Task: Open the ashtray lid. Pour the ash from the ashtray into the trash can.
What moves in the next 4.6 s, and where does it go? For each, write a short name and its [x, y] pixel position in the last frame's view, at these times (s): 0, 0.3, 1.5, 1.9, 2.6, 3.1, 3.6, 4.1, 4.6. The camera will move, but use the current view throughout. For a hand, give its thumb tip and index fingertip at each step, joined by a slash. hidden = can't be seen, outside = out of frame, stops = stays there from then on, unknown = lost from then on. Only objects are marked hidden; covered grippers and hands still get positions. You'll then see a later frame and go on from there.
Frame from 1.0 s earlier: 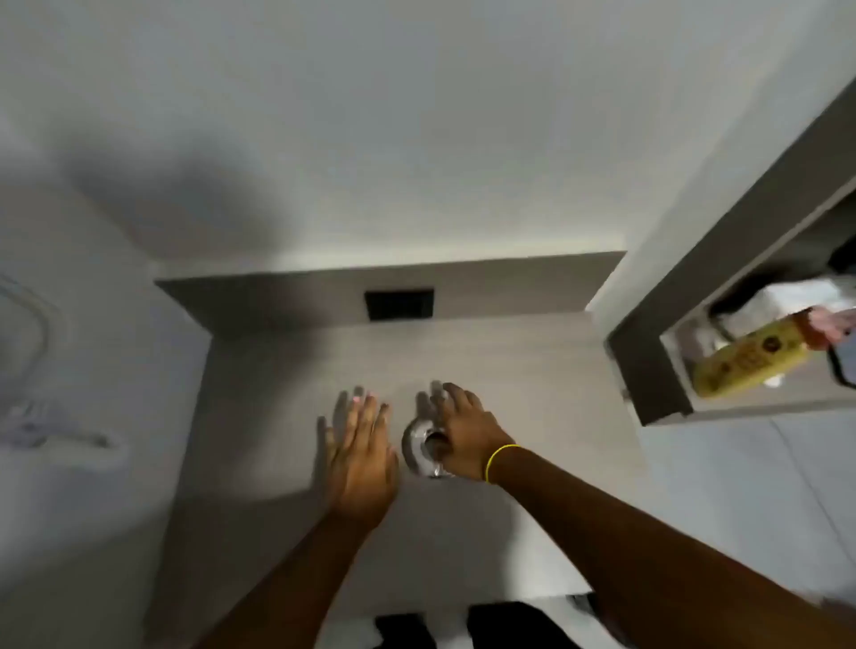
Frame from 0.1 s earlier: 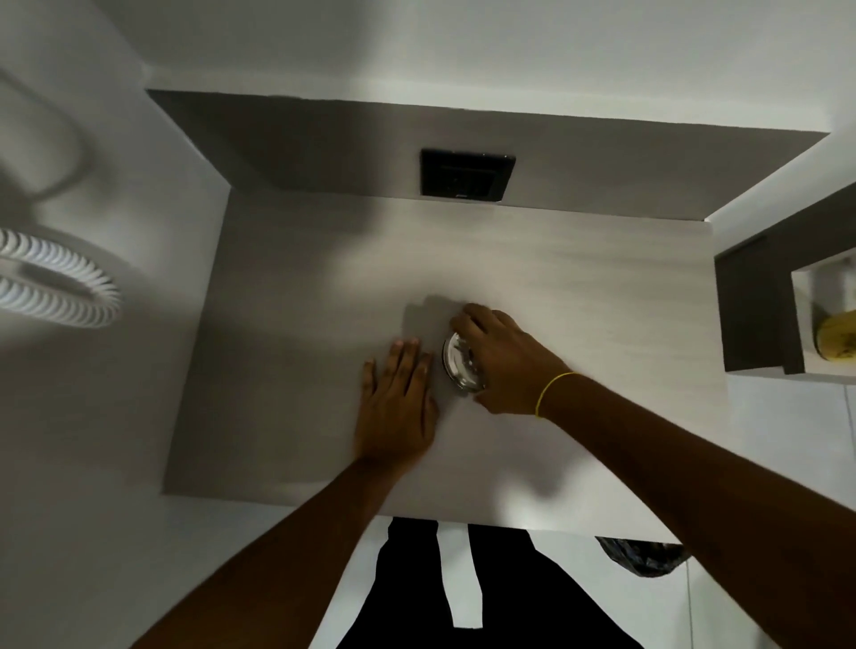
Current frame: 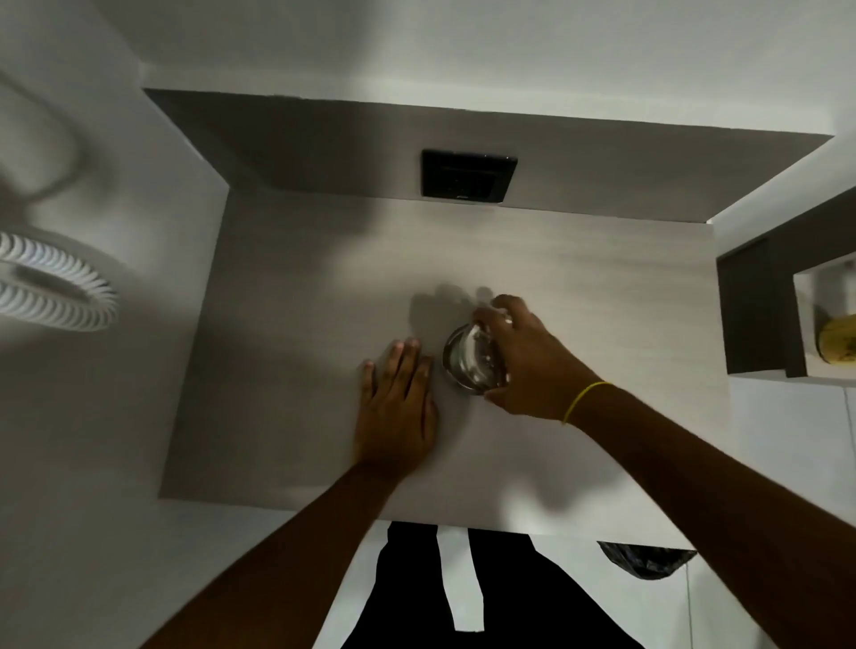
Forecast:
steel ashtray lid with center hole: [492, 352] [543, 339] stops
round steel ashtray bowl: [473, 360] [473, 360] [527, 382] [784, 547] [715, 548] hidden hidden hidden [698, 546]
left hand: [427, 393]/[423, 356] [428, 393]/[424, 354] [488, 474]/[501, 441] [686, 542]/[700, 522] [693, 544]/[740, 528] [684, 546]/[733, 532] [685, 548]/[736, 536] [689, 549]/[739, 537] [699, 550]/[749, 537]
right hand: [488, 400]/[479, 315] [527, 381]/[545, 298] [559, 409]/[563, 394] [791, 593]/[819, 579] [715, 556]/[748, 537] [675, 538]/[686, 512] [670, 537]/[679, 510] [667, 534]/[680, 505] [693, 569]/[709, 573]

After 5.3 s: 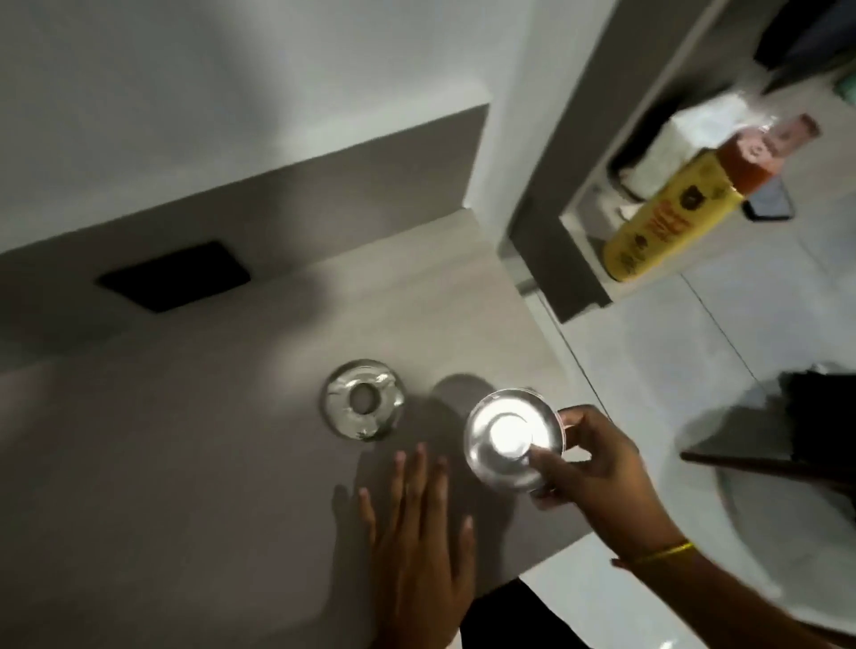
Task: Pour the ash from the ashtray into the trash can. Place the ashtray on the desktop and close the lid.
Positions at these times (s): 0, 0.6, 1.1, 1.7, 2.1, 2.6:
steel ashtray lid with center hole: [362, 399] [362, 399] [362, 399] [363, 405] [301, 434] [281, 456]
round steel ashtray bowl: [512, 439] [305, 451] [301, 450] stops
left hand: [463, 516]/[438, 462] [259, 500]/[221, 456] [263, 499]/[217, 455] [269, 499]/[220, 453] [269, 495]/[219, 453] [276, 491]/[222, 452]
right hand: [533, 453]/[551, 441] [322, 463]/[339, 462] [324, 446]/[339, 457] [342, 456]/[327, 387] [272, 496]/[268, 399] [266, 511]/[239, 436]

